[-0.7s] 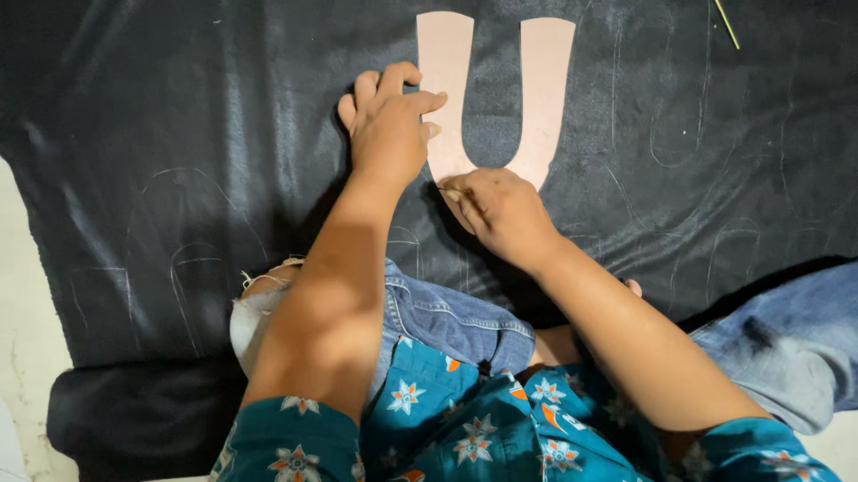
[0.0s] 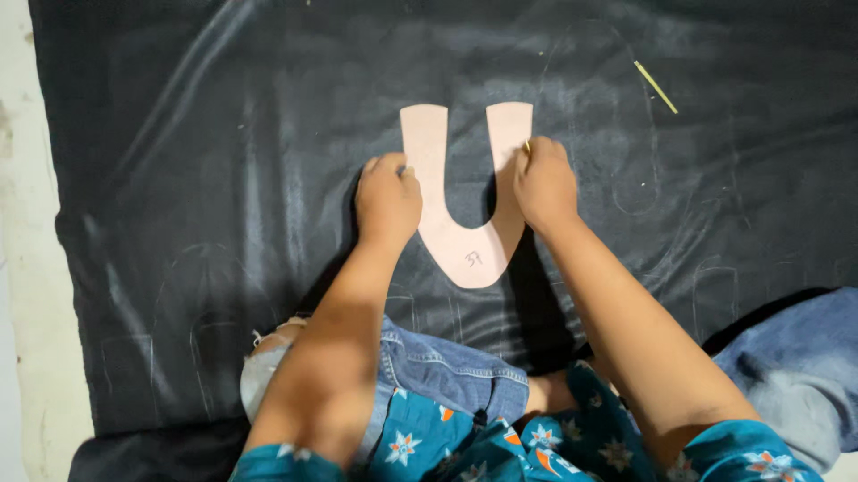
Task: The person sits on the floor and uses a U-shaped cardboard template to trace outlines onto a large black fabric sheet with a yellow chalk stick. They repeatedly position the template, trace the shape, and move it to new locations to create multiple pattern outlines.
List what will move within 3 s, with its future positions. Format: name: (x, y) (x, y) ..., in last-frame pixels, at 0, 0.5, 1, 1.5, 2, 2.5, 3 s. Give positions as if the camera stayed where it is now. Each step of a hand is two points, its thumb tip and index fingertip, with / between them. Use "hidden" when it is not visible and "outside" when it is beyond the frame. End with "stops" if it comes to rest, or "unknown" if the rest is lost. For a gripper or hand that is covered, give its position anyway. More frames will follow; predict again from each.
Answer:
pink U-shaped cardboard template: (471, 242) (465, 176) (425, 78) (420, 83) stops
thin yellow chalk stick: (528, 146) (517, 146) (506, 146) (499, 151) (506, 158) (504, 166) (507, 167)
left hand: (410, 171)/(408, 159) (372, 142)/(373, 123) (376, 175)/(355, 152) (372, 180)/(356, 148) stops
right hand: (510, 148)/(518, 142) (560, 102)/(556, 104) (482, 157)/(491, 141) (483, 166)/(489, 148) (497, 175)/(490, 149) (497, 182)/(487, 154) (486, 194)/(487, 153)

